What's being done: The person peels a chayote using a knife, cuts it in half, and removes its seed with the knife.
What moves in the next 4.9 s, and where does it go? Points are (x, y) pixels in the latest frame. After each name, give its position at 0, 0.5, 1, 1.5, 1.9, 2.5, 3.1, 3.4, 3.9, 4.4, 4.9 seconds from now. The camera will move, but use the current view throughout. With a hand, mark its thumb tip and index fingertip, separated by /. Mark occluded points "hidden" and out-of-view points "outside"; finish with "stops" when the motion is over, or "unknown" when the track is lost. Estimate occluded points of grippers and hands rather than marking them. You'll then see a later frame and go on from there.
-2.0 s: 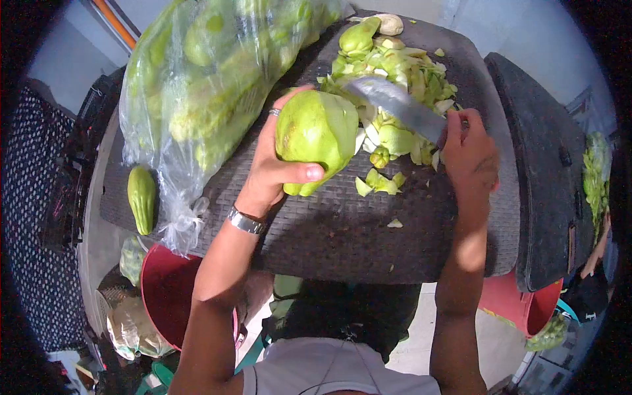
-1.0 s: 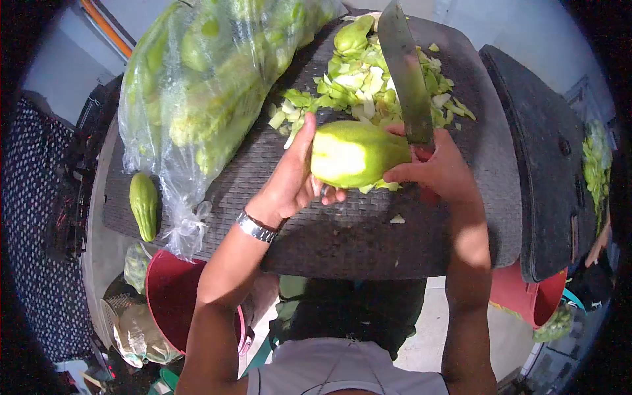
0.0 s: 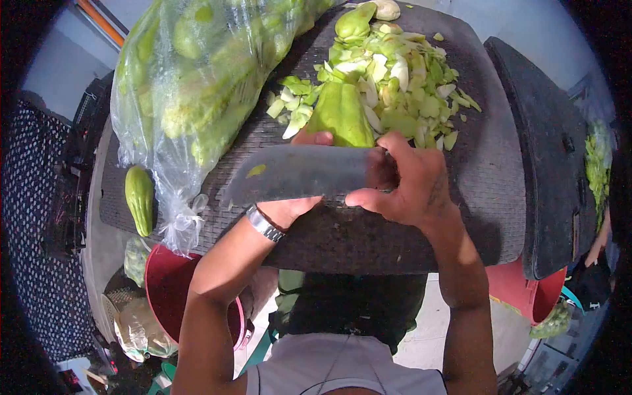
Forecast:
large green chayote: (339, 123) (323, 134) (330, 138) (333, 119) (341, 122) (334, 125) (317, 123) (353, 143) (354, 169) (364, 167) (353, 165)
large knife with red handle: (321, 171) (362, 128) (412, 89) (323, 151) (315, 167) (343, 146) (407, 76) (373, 81) (337, 117) (470, 94) (345, 111)
left hand: (336, 170)/(326, 134) (292, 129)/(338, 111) (302, 136)/(349, 115) (297, 113)/(326, 111) (310, 118)/(352, 121) (294, 127)/(329, 120) (276, 108)/(322, 95) (340, 130)/(357, 123) (365, 161)/(365, 145) (364, 172)/(379, 148) (353, 170)/(368, 138)
right hand: (344, 203)/(385, 156) (379, 155)/(410, 127) (426, 113)/(444, 124) (352, 179)/(385, 158) (344, 194)/(381, 162) (367, 170)/(400, 144) (417, 111)/(436, 114) (360, 153)/(392, 137) (381, 142)/(392, 128) (418, 105)/(421, 117) (374, 147)/(402, 139)

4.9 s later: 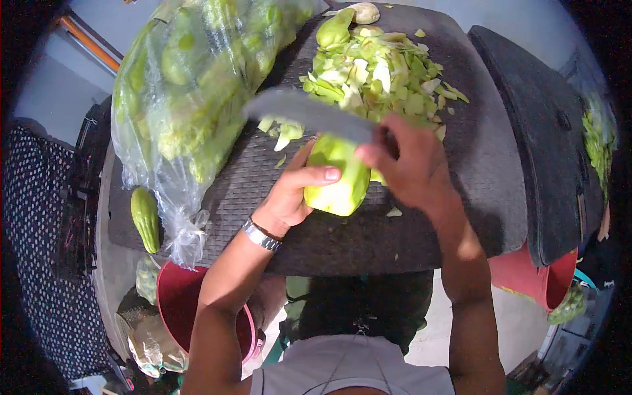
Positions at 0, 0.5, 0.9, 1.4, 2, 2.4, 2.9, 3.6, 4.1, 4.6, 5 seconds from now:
large green chayote: (338, 170) (337, 168) (325, 146) (319, 145) (316, 134) (312, 132) (313, 151) (310, 153) (323, 160) (325, 157) (298, 127)
large knife with red handle: (326, 119) (348, 109) (395, 75) (375, 76) (296, 176) (300, 177) (316, 133) (355, 120) (317, 122) (358, 81) (294, 164)
left hand: (335, 175)/(352, 142) (335, 196)/(347, 137) (301, 138)/(336, 127) (288, 122)/(328, 119) (279, 120)/(331, 124) (269, 119)/(316, 117) (267, 123)/(313, 115) (267, 123)/(322, 118) (304, 121)/(331, 125) (289, 124)/(345, 128) (258, 124)/(304, 111)
right hand: (357, 150)/(384, 139) (372, 131)/(400, 129) (412, 89)/(411, 133) (390, 111)/(402, 113) (313, 209)/(359, 167) (321, 199)/(363, 163) (340, 163)/(377, 148) (375, 140)/(406, 123) (340, 155)/(369, 157) (366, 122)/(389, 136) (314, 193)/(359, 170)

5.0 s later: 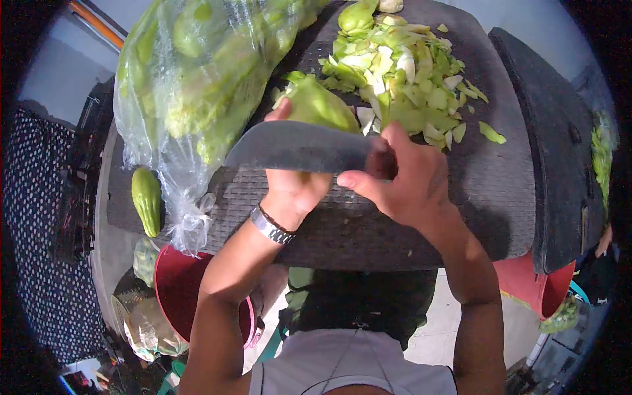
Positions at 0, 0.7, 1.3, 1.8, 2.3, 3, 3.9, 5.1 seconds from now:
large green chayote: (321, 111) (330, 123) (336, 122) (333, 121) (337, 114) (343, 127) (361, 148) (331, 125)
large knife with red handle: (316, 149) (311, 166) (314, 173) (315, 175) (328, 168) (395, 72) (424, 71) (310, 177)
left hand: (277, 104)/(328, 94) (299, 110)/(347, 115) (306, 102)/(355, 107) (295, 107)/(342, 109) (310, 107)/(347, 105) (313, 113)/(353, 107) (337, 141)/(373, 128) (297, 103)/(353, 114)
right hand: (337, 183)/(383, 161) (333, 195)/(384, 163) (337, 200)/(386, 160) (341, 198)/(391, 160) (353, 193)/(397, 154) (412, 100)/(425, 124) (427, 99)/(451, 108) (325, 206)/(371, 160)

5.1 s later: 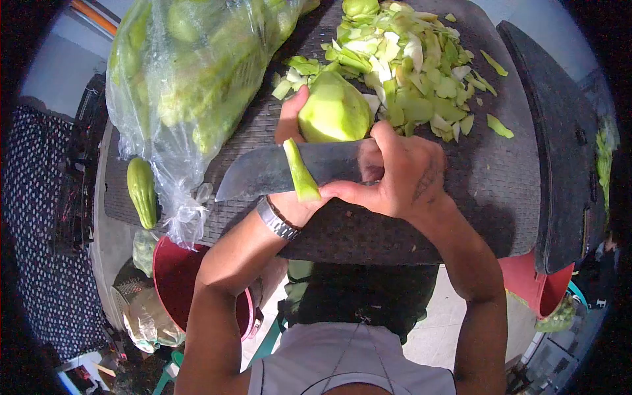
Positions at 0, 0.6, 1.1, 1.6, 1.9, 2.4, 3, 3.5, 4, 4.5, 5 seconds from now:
large green chayote: (335, 112) (339, 105) (335, 116) (340, 105) (339, 115) (344, 104) (340, 117) (344, 130) (336, 116) (341, 100) (342, 101)
large knife with red handle: (311, 167) (319, 155) (342, 91) (323, 162) (405, 61) (322, 165) (361, 91) (367, 105) (348, 92) (319, 152) (322, 154)
left hand: (298, 88)/(358, 100) (299, 93)/(348, 85) (296, 88)/(346, 88) (302, 90)/(362, 89) (299, 90)/(354, 90) (315, 97)/(370, 96) (298, 92)/(341, 89) (308, 106)/(357, 113) (295, 89)/(342, 88) (307, 86)/(359, 90) (306, 89)/(359, 90)
right hand: (327, 198)/(376, 150) (341, 185)/(394, 145) (375, 132)/(410, 133) (352, 177)/(401, 150) (413, 101)/(444, 106) (349, 187)/(398, 153) (385, 125)/(418, 122) (384, 131)/(421, 115) (376, 131)/(414, 127) (344, 179)/(389, 138) (344, 181)/(389, 133)

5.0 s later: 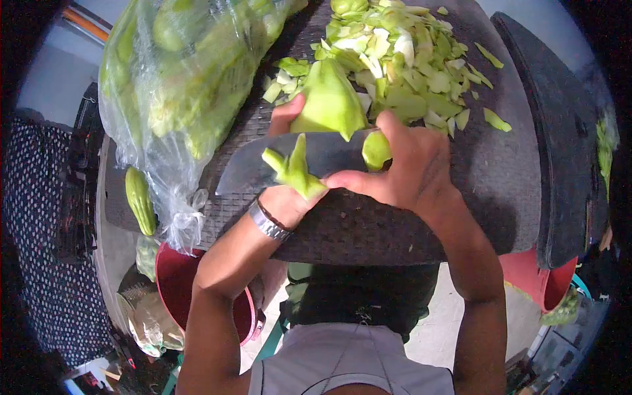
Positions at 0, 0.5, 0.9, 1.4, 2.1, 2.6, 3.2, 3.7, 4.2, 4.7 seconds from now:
large green chayote: (329, 103) (328, 105) (328, 115) (328, 103) (330, 96) (328, 116) (329, 115) (347, 99) (340, 127) (340, 118)
large knife with red handle: (311, 157) (349, 129) (364, 102) (325, 107) (305, 155) (364, 67) (351, 108) (320, 134) (376, 88) (394, 61)
left hand: (291, 92)/(346, 90) (294, 93)/(335, 89) (288, 98)/(342, 90) (282, 89)/(324, 81) (290, 92)/(353, 94) (288, 99)/(332, 90) (278, 103)/(328, 92) (293, 109)/(332, 99) (332, 124)/(335, 101) (344, 129)/(335, 94)
right hand: (335, 184)/(379, 132) (370, 152)/(404, 116) (382, 125)/(417, 107) (355, 138)/(399, 130) (335, 185)/(382, 139) (381, 113)/(419, 113) (376, 135)/(417, 110) (352, 162)/(397, 130) (399, 114)/(436, 99) (413, 97)/(439, 107)

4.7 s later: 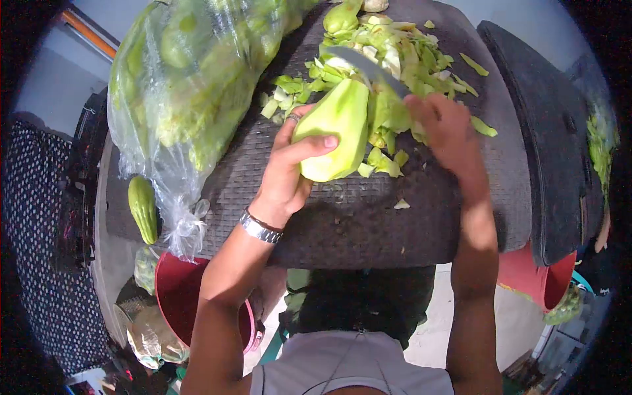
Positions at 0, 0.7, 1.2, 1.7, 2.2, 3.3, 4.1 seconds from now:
large green chayote: (332, 130) (334, 134) (327, 124) (329, 138) (330, 129) (321, 121) (323, 120)
large knife with red handle: (380, 76) (378, 87) (312, 132) (355, 105) (360, 75) (301, 174) (313, 149)
left hand: (335, 140)/(327, 109) (358, 157)/(324, 110) (282, 121)/(328, 115) (289, 121)/(343, 121) (290, 109)/(327, 105) (294, 106)/(340, 107) (292, 111)/(332, 110)
right hand: (397, 108)/(424, 117) (396, 111)/(426, 112) (342, 155)/(381, 143) (375, 130)/(411, 113) (374, 117)/(405, 129) (322, 201)/(366, 155) (336, 176)/(376, 136)

